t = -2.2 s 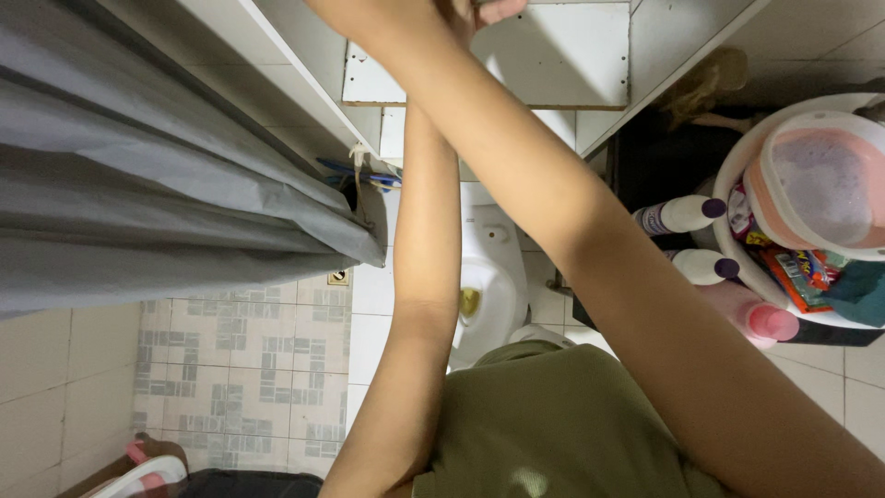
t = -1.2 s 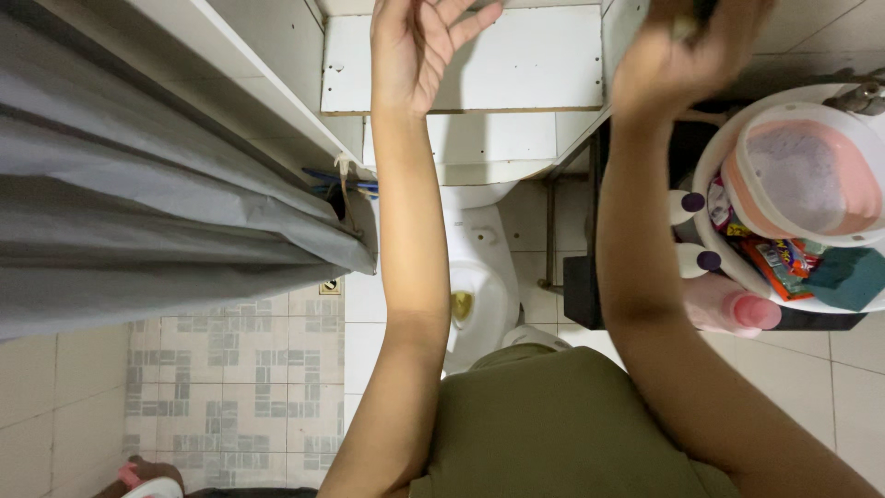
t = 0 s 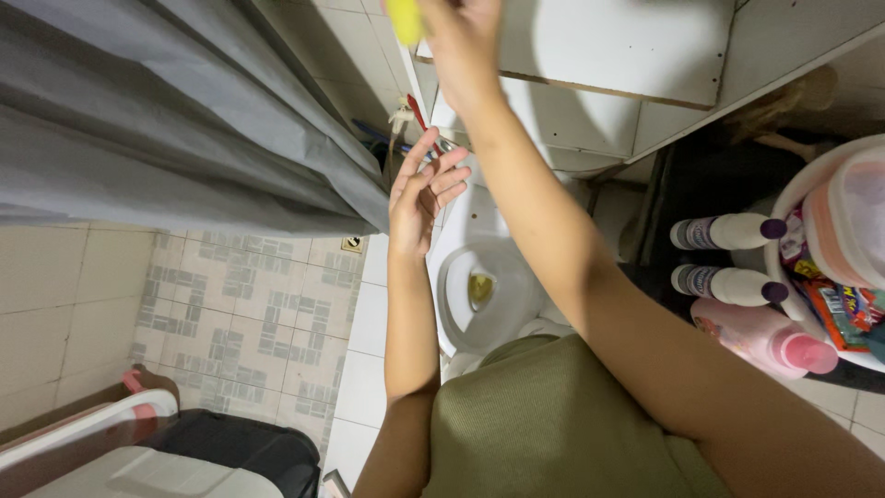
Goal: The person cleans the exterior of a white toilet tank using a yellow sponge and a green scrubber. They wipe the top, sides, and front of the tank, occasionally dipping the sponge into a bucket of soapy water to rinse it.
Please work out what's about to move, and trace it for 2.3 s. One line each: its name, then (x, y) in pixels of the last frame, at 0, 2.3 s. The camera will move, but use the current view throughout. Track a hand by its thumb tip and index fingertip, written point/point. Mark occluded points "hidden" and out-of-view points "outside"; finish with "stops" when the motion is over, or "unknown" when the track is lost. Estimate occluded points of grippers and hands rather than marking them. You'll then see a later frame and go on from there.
left hand: (428, 168)/(432, 131) (571, 222)/(588, 200)
right hand: outside (654, 74)/(662, 75)

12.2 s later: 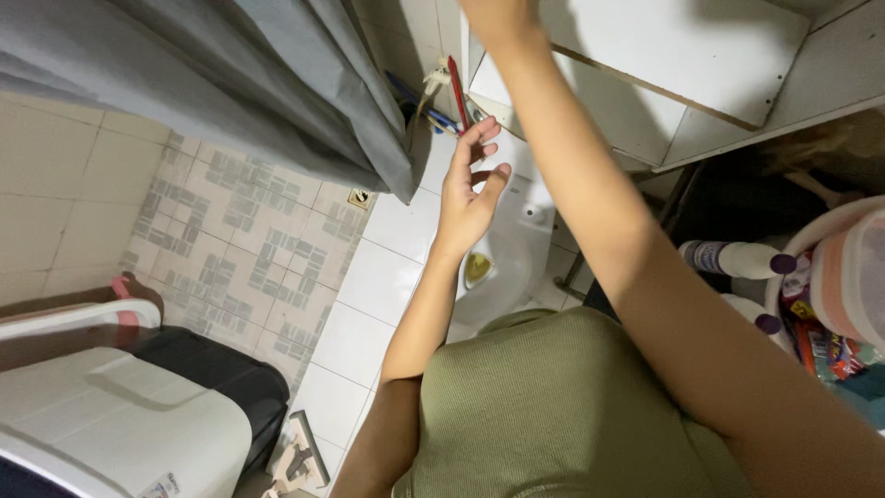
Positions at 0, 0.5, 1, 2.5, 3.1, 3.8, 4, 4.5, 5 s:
yellow sponge with green scouring side: hidden hidden hidden hidden (453, 164) (509, 276) (532, 276) (625, 293) (845, 292)
left hand: (505, 171)/(491, 122) (507, 162)/(495, 122) (618, 174)/(623, 126) (436, 262)/(431, 236) (430, 250)/(427, 222) (516, 280)/(507, 249) (544, 285)/(532, 257) (624, 316)/(623, 294) (860, 341)/(849, 300)

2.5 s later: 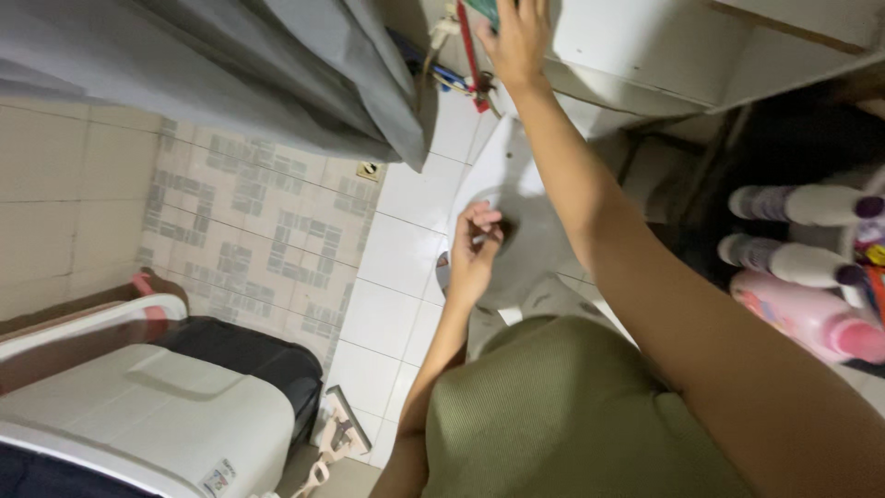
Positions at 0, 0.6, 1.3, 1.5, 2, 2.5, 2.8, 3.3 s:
yellow sponge with green scouring side: hidden (488, 122) (559, 241) (583, 237) (685, 239) outside outside outside
left hand: (495, 237)/(486, 207) (481, 224)/(474, 191) (589, 247)/(572, 212) (624, 249)/(605, 218) (734, 278)/(729, 251) outside outside outside

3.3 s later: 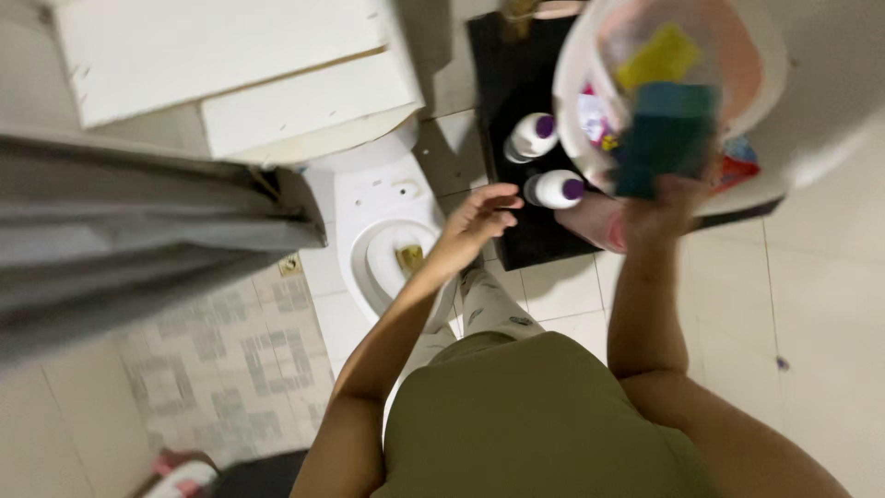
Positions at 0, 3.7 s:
dark green scrubber pad: (666, 138) (241, 32)
left hand: (506, 219)/(513, 189) (212, 126)/(124, 75)
right hand: (665, 179)/(713, 127) (222, 44)/outside

